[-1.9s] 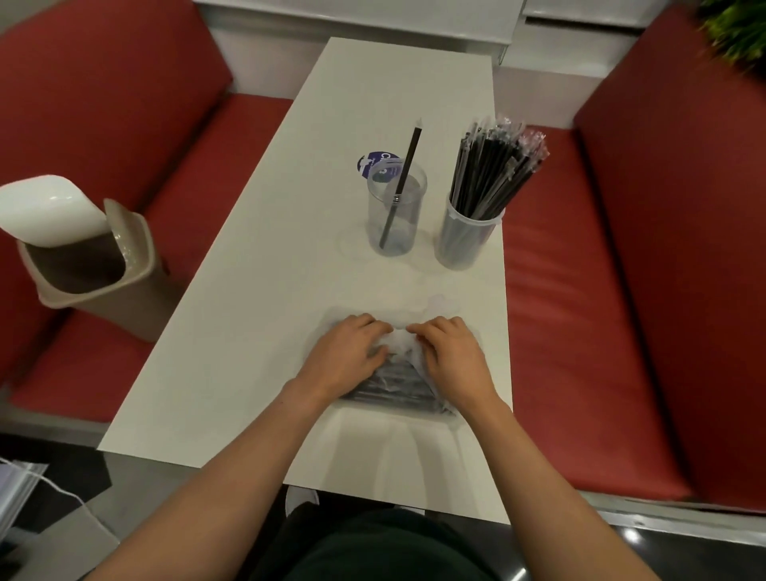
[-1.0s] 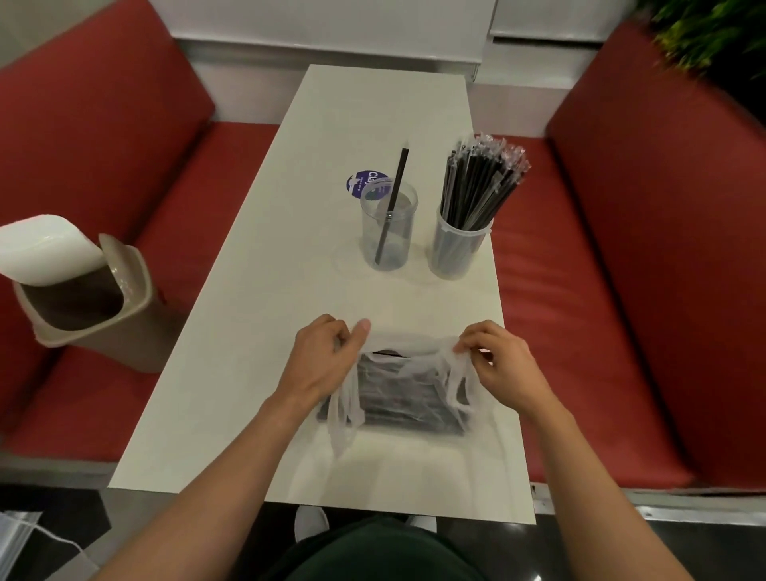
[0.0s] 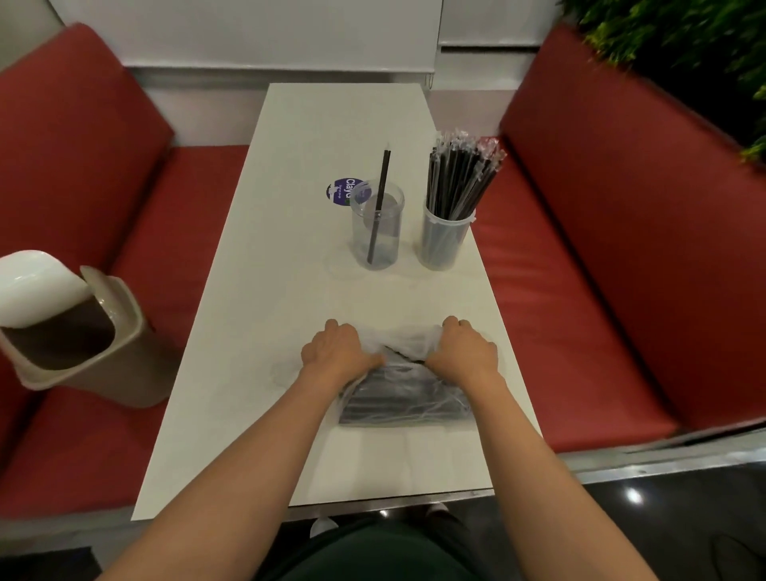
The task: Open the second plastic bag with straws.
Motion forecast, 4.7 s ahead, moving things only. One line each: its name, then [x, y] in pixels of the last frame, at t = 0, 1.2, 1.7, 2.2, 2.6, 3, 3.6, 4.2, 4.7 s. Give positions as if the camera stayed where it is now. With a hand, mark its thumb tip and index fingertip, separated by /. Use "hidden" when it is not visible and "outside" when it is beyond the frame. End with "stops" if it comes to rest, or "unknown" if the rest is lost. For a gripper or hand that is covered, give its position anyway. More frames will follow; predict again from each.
translucent plastic bag: [402, 377] [411, 378] [407, 375] [409, 370] [414, 380] [413, 362] [413, 378] [421, 387] [425, 359]
left hand: [386, 357]/[351, 345] [373, 347]/[362, 343] [344, 309]/[360, 329] [338, 318]/[352, 324] [359, 322]/[355, 336] [325, 307]/[344, 318] [342, 331]/[329, 354] [364, 418]/[348, 335] [375, 398]/[356, 302]
right hand: [434, 353]/[447, 336] [456, 321]/[452, 315] [444, 329]/[430, 325] [431, 337]/[448, 311] [465, 335]/[464, 337] [479, 311]/[477, 302] [464, 330]/[470, 314] [460, 392]/[444, 343] [482, 325]/[486, 318]

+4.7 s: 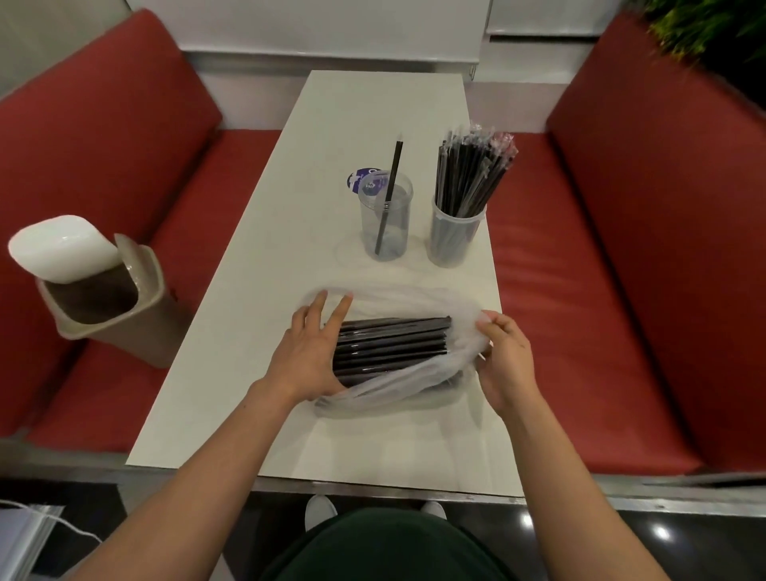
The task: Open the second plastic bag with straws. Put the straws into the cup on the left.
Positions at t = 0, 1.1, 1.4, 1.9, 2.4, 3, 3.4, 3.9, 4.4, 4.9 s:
translucent plastic bag: [401, 353] [389, 374] [377, 370] [381, 374] [380, 382] [396, 381] [390, 389] stops
bunch of wrapped black straws: hidden hidden hidden hidden hidden [370, 368] [386, 311] [384, 286] [354, 295] [338, 283]
left hand: [355, 385]/[346, 289] [359, 406]/[339, 317] [355, 374]/[342, 325] [342, 396]/[321, 338] [317, 428]/[313, 342] [321, 404]/[308, 339] [296, 310]/[299, 296] [395, 328]/[396, 288] [369, 310]/[369, 293] [338, 287]/[349, 281]
right hand: [473, 326]/[478, 319] [460, 372]/[468, 362] [423, 346]/[412, 338] [415, 386]/[424, 338] [425, 420]/[443, 332] [369, 390]/[371, 362] [372, 323]/[379, 315] [370, 268]/[357, 267] [359, 257]/[360, 259] [340, 252]/[343, 240]

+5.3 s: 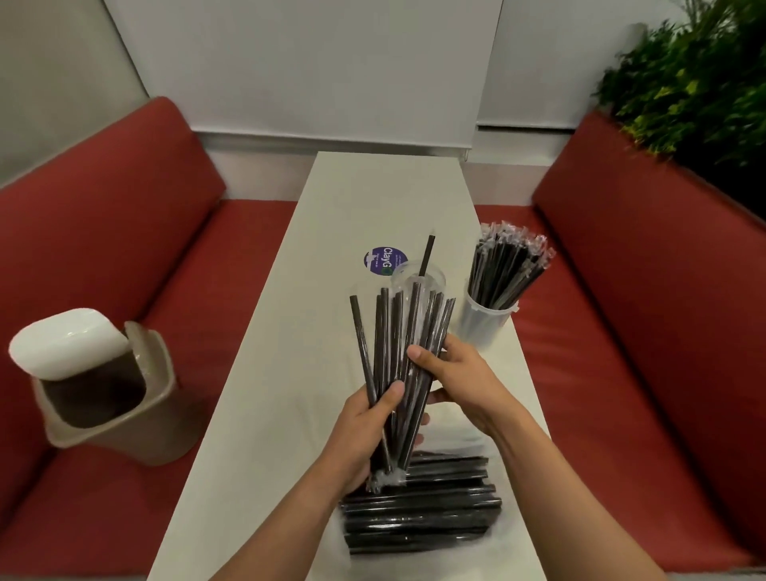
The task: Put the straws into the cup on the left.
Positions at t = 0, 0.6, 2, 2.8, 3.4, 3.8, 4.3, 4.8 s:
bunch of wrapped black straws: [401, 371] [394, 342] [370, 333] [489, 220] [423, 276] stops
left hand: [400, 384]/[411, 380] [379, 356]/[384, 357] [376, 336]/[380, 340] [351, 328]/[362, 339] [366, 333]/[376, 323] [378, 334]/[393, 327] [392, 317]/[388, 306] [409, 297]/[407, 289]
right hand: [410, 347]/[407, 342] [418, 319]/[418, 317] [416, 279]/[420, 272] [487, 200]/[491, 211] [414, 270]/[426, 270] [426, 265]/[429, 260] [467, 223]/[471, 229] [423, 260]/[434, 265]

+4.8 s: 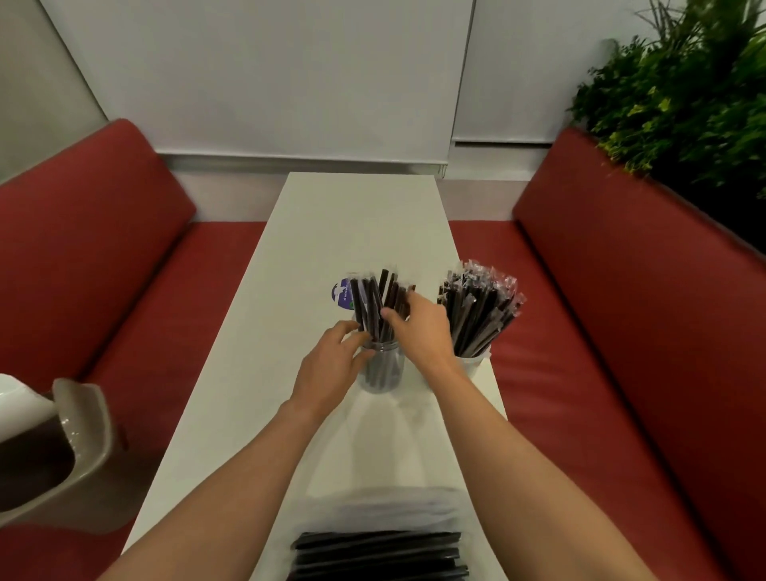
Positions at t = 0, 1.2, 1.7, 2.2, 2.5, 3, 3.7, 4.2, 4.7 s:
bunch of wrapped black straws: hidden hidden outside outside [406, 510] [382, 516] [376, 502] [365, 472] [301, 418]
left hand: [369, 347]/[368, 337] outside outside/[285, 565] outside/[265, 561] [386, 579]/[372, 525] [397, 544]/[396, 503] [380, 520]/[383, 522] [361, 489]/[369, 486] [319, 438]/[321, 443]
right hand: [383, 306]/[396, 309] outside/[353, 579] outside outside/[362, 551] [390, 494]/[389, 481] [371, 474]/[372, 454] [381, 465]/[394, 469] [379, 438]/[386, 441] [409, 258]/[414, 264]

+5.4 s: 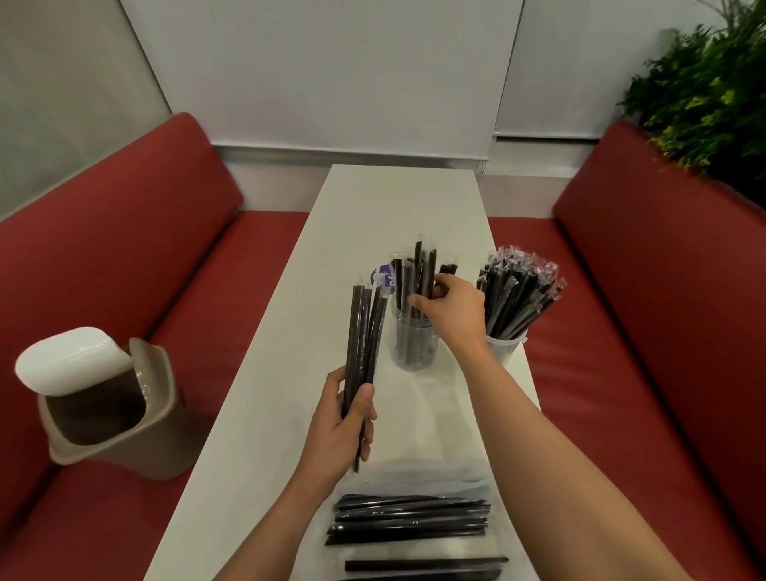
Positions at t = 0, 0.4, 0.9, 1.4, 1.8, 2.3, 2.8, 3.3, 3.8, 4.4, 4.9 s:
bunch of wrapped black straws: [361, 369] [373, 378] [412, 392] [410, 383] [431, 360] [430, 283] [420, 301] stops
left hand: [372, 385]/[369, 373] [380, 398]/[380, 379] [408, 409]/[420, 402] [413, 406]/[407, 400] [373, 376]/[390, 391] [344, 362]/[369, 363] [368, 374]/[374, 355] [381, 385]/[399, 368] [395, 323]/[395, 314] [407, 321]/[407, 315] [392, 355]/[390, 346]
right hand: [413, 297]/[427, 298] [401, 307]/[403, 302] [420, 352]/[417, 343] [407, 351]/[410, 344] [434, 315]/[440, 318] [425, 258]/[439, 265] [412, 303]/[428, 297] [393, 331]/[399, 349] [463, 232]/[467, 239] [423, 302]/[436, 295] [434, 357]/[435, 349]

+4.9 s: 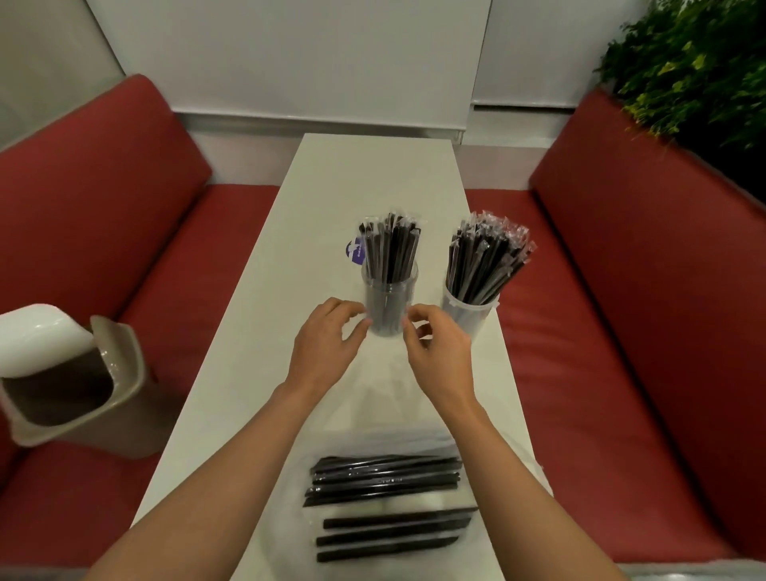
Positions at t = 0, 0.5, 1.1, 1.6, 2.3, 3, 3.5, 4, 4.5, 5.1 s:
bunch of wrapped black straws: hidden hidden [362, 494] [371, 492] [366, 422] [353, 423] [370, 409] [413, 227] [393, 261] [393, 250]
left hand: [366, 320]/[363, 312] [336, 512]/[331, 489] [324, 526]/[308, 459] [315, 555]/[293, 469] [371, 430]/[382, 427] [357, 429]/[355, 431] [339, 404]/[350, 428] [302, 361]/[325, 356] [318, 369]/[331, 352] [349, 372]/[369, 368]
right hand: [407, 321]/[408, 313] [358, 516]/[365, 493] [352, 528]/[360, 472] [364, 503]/[370, 481] [352, 385]/[348, 388] [362, 391]/[360, 386] [368, 383]/[371, 380] [414, 210]/[419, 209] [381, 272]/[394, 265] [364, 310]/[362, 318]

